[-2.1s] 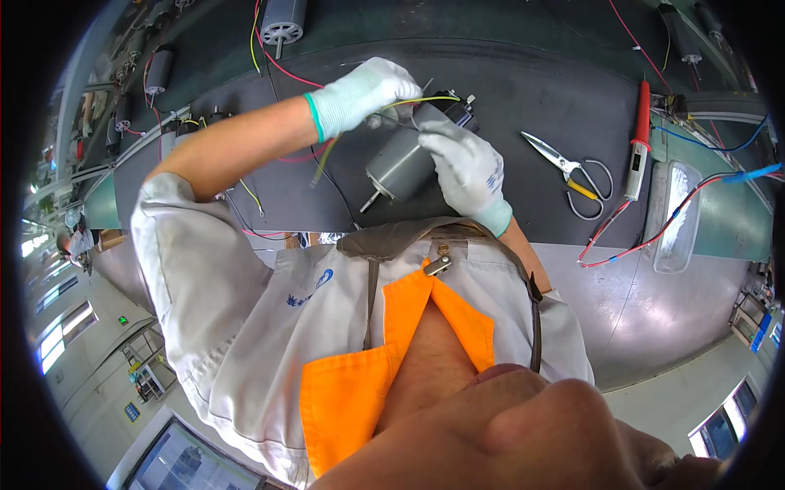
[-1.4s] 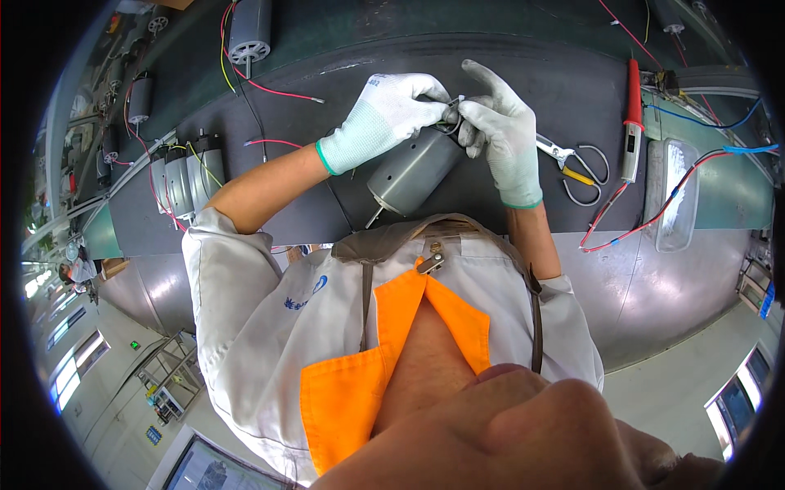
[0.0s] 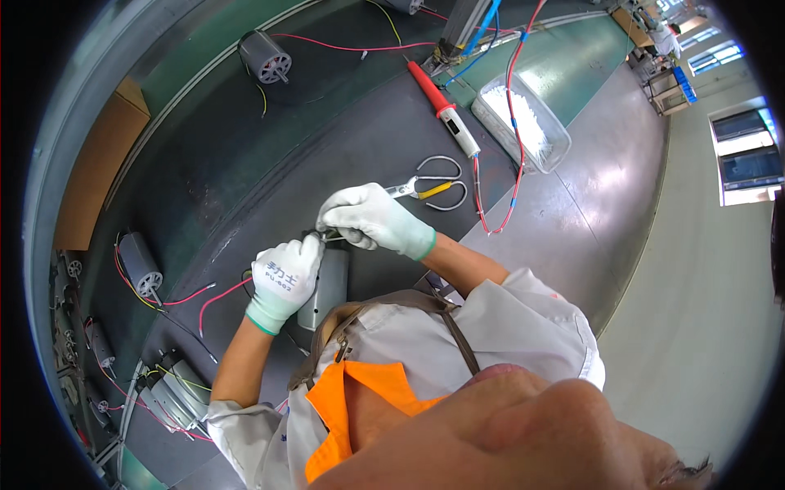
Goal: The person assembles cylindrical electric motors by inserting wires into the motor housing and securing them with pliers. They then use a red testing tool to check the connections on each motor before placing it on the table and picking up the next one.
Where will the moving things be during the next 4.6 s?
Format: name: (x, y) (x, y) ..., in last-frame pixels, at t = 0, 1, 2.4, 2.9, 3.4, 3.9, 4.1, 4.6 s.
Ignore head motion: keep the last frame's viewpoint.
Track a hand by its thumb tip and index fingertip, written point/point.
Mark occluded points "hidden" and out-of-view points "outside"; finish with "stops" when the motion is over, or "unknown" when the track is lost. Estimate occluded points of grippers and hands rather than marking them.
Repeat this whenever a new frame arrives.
grey cylindrical motor: (325, 282) (326, 293) (274, 255) (188, 196) stops
yellow-handled scissors: (413, 187) (425, 226) (394, 204) stops
blue test lead with clip: (476, 59) (476, 59) (476, 59) (476, 59) (353, 187) (363, 195) (384, 181) (391, 179)
white cable tie: (329, 234) (298, 198) hidden hidden hidden hidden hidden hidden
left hand: (316, 250)/(311, 246) (294, 189)/(312, 191) (276, 251)/(240, 235) (213, 240)/(215, 223) (256, 252)/(281, 238) (254, 234)/(268, 219) (254, 236)/(267, 222) (247, 244)/(260, 226)
right hand: (328, 214)/(324, 224) (451, 255)/(436, 217) (283, 220)/(292, 227) (447, 96)/(454, 86) (330, 239)/(326, 241) (299, 249)/(273, 215) (296, 252)/(270, 211) (329, 224)/(303, 177)

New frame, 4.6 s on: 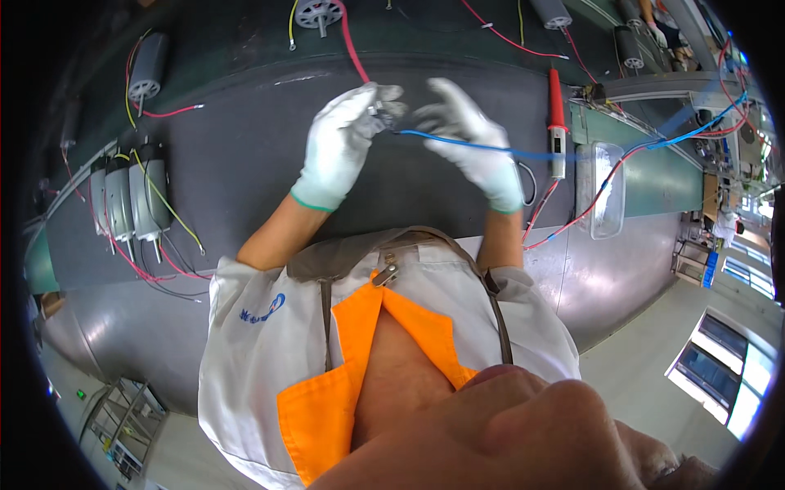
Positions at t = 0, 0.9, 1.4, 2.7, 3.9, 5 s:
grey cylindrical motor: (150, 194) (150, 194) (150, 194) (311, 176) (374, 191) (341, 179)
red test probe: (557, 125) (407, 65) (572, 152) stops
blue test lead with clip: (552, 156) (603, 113) (619, 93) hidden (627, 117) (627, 117)
left hand: (357, 88)/(380, 84) (338, 83)/(365, 79) (374, 84)/(396, 92) (328, 214)/(286, 154) (390, 182)/(359, 134) (337, 173)/(317, 139)
right hand: (441, 136)/(453, 82) (439, 80)/(431, 59) (517, 153)/(538, 114) (364, 169)/(355, 145) (604, 162)/(605, 159) (478, 138)/(474, 123)

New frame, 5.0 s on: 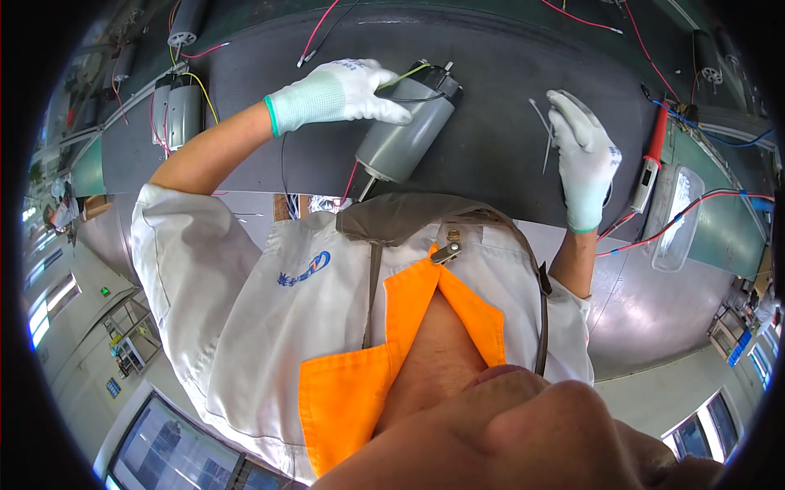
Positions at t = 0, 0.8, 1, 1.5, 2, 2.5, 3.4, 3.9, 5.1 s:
grey cylindrical motor: (407, 126) (407, 129) (401, 129) (415, 142) (415, 138) (414, 141) (426, 152) (443, 151) (433, 155)
white cable tie: (547, 149) (408, 97) (392, 100) (462, 76) (402, 122) (451, 86) (462, 85) (494, 89) (545, 102)
left hand: (404, 120)/(390, 85) (414, 83)/(369, 109) (402, 62)/(380, 106) (440, 73)/(439, 71) (408, 98)/(402, 111) (428, 78)/(432, 78) (448, 92)/(461, 72) (454, 106)/(463, 94) (490, 116)/(505, 100)
right hand: (558, 113)/(556, 96) (434, 123)/(433, 107) (415, 128)/(408, 111) (474, 74)/(464, 60) (427, 140)/(416, 123) (468, 85)/(462, 68) (478, 89)/(474, 71) (515, 78)/(512, 75) (576, 198)/(596, 172)

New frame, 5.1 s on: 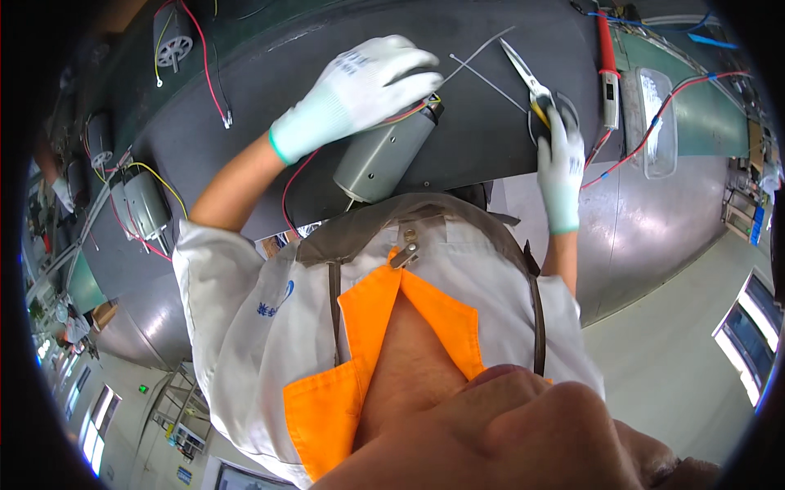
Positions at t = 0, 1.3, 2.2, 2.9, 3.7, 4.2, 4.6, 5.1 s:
grey cylindrical motor: (386, 149) outside stops
yellow-handled scissors: (540, 94) (557, 90) (565, 80) stops
red test probe: (608, 71) (608, 71) (608, 71) (608, 71) (608, 71) (608, 71) outside outside
blue test lead with clip: (656, 26) (656, 26) (656, 26) (654, 68) (645, 50) (578, 18) (574, 19) (600, 23)
left hand: (422, 91)/(431, 70) (277, 212)/(281, 177) (296, 37)/(308, 27) outside outside (311, 5)/outside (310, 6)/outside (316, 8)/outside
right hand: (544, 136)/(554, 104) (535, 106)/(540, 86) (613, 37)/(622, 34) (432, 55)/(412, 12) (400, 23)/outside (551, 53)/(572, 32) (529, 22)/(530, 2) outside

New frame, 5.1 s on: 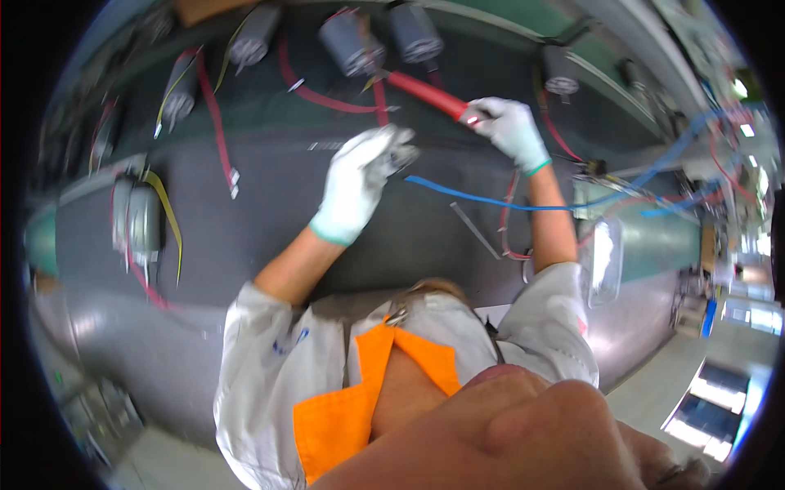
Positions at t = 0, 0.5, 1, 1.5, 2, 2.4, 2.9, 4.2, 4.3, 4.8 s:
grey cylindrical motor: (254, 37) (254, 37) (253, 52) (253, 63) (297, 225) (359, 265) (346, 263) (347, 272) stops
red test probe: (448, 105) (551, 199) stops
blue test lead with clip: (577, 206) (575, 175) (595, 177) stops
white cable tie: (475, 230) (475, 230) (475, 230) (475, 230) (475, 230) (468, 231) (458, 231) (356, 202) (356, 203) (370, 217)
left hand: (376, 133)/(395, 131) (403, 130)/(419, 143) (271, 34)/(251, 26) (268, 44)/(263, 53) (298, 227)/(253, 174) (346, 252)/(315, 206) (336, 242)/(315, 242) (338, 210)/(340, 208) (338, 209)/(341, 206) (360, 204)/(363, 199)
right hand: (477, 125)/(475, 109) (471, 206)/(459, 179) (477, 208)/(472, 187) (354, 140)/(347, 117) (267, 345)/(262, 337) (453, 202)/(459, 194) (472, 190)/(462, 183) (370, 205)/(361, 182) (372, 206)/(362, 182) (372, 207)/(355, 191)

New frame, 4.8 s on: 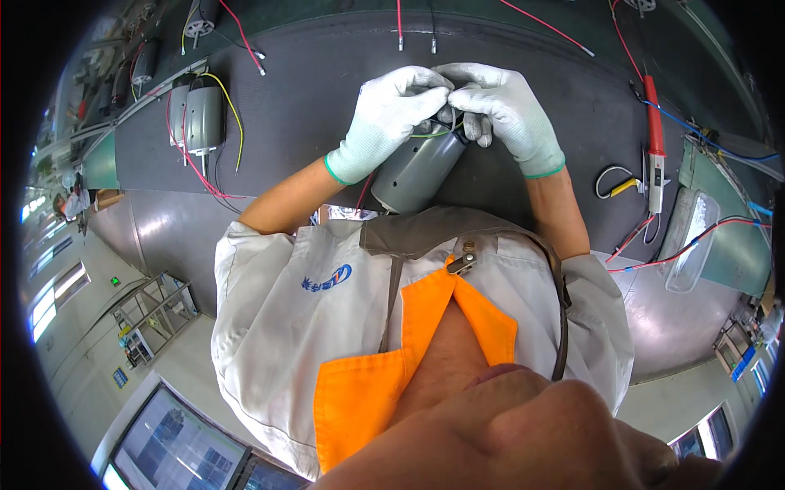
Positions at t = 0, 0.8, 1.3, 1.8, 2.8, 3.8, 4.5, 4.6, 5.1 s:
grey cylindrical motor: (418, 167) (441, 161) (426, 168) (426, 171) (428, 167) (428, 167) (437, 165) (469, 135) outside
yellow-handled scissors: (639, 184) (639, 184) (639, 184) (639, 184) (612, 127) (505, 174) (594, 173) stops
white cable tie: (453, 110) (487, 95) (469, 134) (504, 95) (488, 77) (496, 103) hidden hidden hidden
left hand: (441, 93)/(447, 89) (440, 124)/(444, 111) (429, 135)/(439, 124) (440, 145)/(451, 119) (486, 106)/(490, 107) (499, 89)/(533, 90) (398, 209)/(415, 137) (430, 182)/(440, 106) (482, 12)/(481, 1)
right hand: (456, 98)/(439, 79) (516, 77)/(511, 71) (495, 115)/(474, 118) (609, 121)/(627, 109) (578, 119)/(628, 137) (494, 211)/(519, 151) (487, 180)/(494, 160) (485, 139)/(489, 131) (638, 108)/(642, 100)

